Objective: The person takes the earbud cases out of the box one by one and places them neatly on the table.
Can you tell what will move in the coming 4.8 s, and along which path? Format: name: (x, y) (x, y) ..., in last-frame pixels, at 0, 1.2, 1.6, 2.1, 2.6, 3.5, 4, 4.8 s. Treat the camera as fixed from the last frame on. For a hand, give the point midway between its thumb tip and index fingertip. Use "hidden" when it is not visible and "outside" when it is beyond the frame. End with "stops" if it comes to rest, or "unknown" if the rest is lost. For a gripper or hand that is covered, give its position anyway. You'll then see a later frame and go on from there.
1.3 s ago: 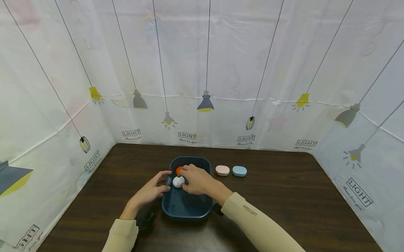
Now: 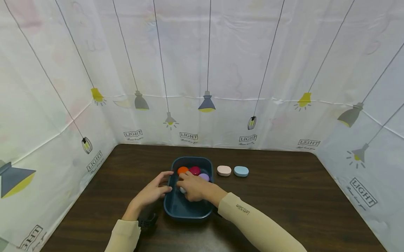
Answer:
white round earbud case: (184, 189) (189, 193) (195, 190) (202, 189) (214, 179) (236, 162) (247, 162) (253, 170)
right hand: (186, 191) (192, 195) (197, 192) (205, 191) (216, 180) (237, 163) (248, 162) (254, 171)

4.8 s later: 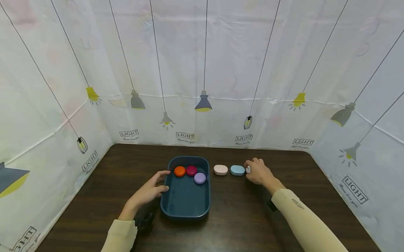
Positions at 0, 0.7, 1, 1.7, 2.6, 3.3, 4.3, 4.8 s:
right hand: (250, 170) (251, 166) (249, 165) (234, 163) (208, 166) (197, 166) (191, 173) (190, 178)

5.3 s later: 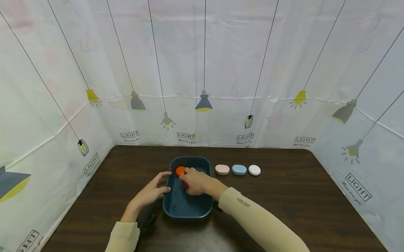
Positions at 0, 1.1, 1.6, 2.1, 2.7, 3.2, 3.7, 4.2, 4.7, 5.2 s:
magenta round earbud case: (186, 184) (191, 193) (200, 186) (212, 176) (221, 175) (221, 180) (221, 182) hidden hidden hidden
right hand: (190, 187) (194, 194) (203, 188) (214, 177) (222, 177) (223, 181) (223, 181) (221, 176) (210, 177) (202, 184)

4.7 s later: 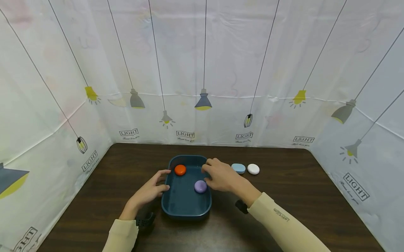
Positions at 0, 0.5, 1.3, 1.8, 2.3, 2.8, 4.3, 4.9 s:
lavender round earbud case: (201, 186) (201, 186) hidden hidden (190, 188) (189, 186) (205, 179) (221, 175)
right hand: (209, 176) (201, 182) (199, 189) (195, 189) (194, 189) (191, 186) (207, 178) (221, 173)

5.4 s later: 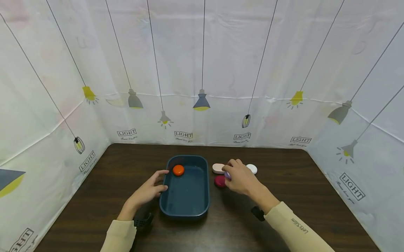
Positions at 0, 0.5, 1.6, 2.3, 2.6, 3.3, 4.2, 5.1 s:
lavender round earbud case: (228, 176) (233, 179) (235, 182) hidden hidden hidden (238, 184) (238, 184)
right hand: (229, 174) (235, 178) (235, 180) (222, 175) (218, 174) (202, 169) (188, 167) (180, 175)

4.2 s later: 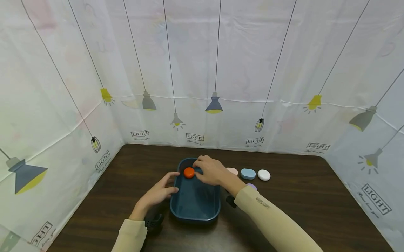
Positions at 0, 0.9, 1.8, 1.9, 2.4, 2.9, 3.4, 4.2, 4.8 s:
orange round earbud case: (189, 173) (188, 174) (192, 181) (192, 182) (194, 186) (196, 188) (200, 190) (205, 191) (216, 191)
right hand: (199, 170) (191, 177) (195, 183) (195, 184) (198, 187) (200, 190) (203, 193) (208, 193) (219, 192)

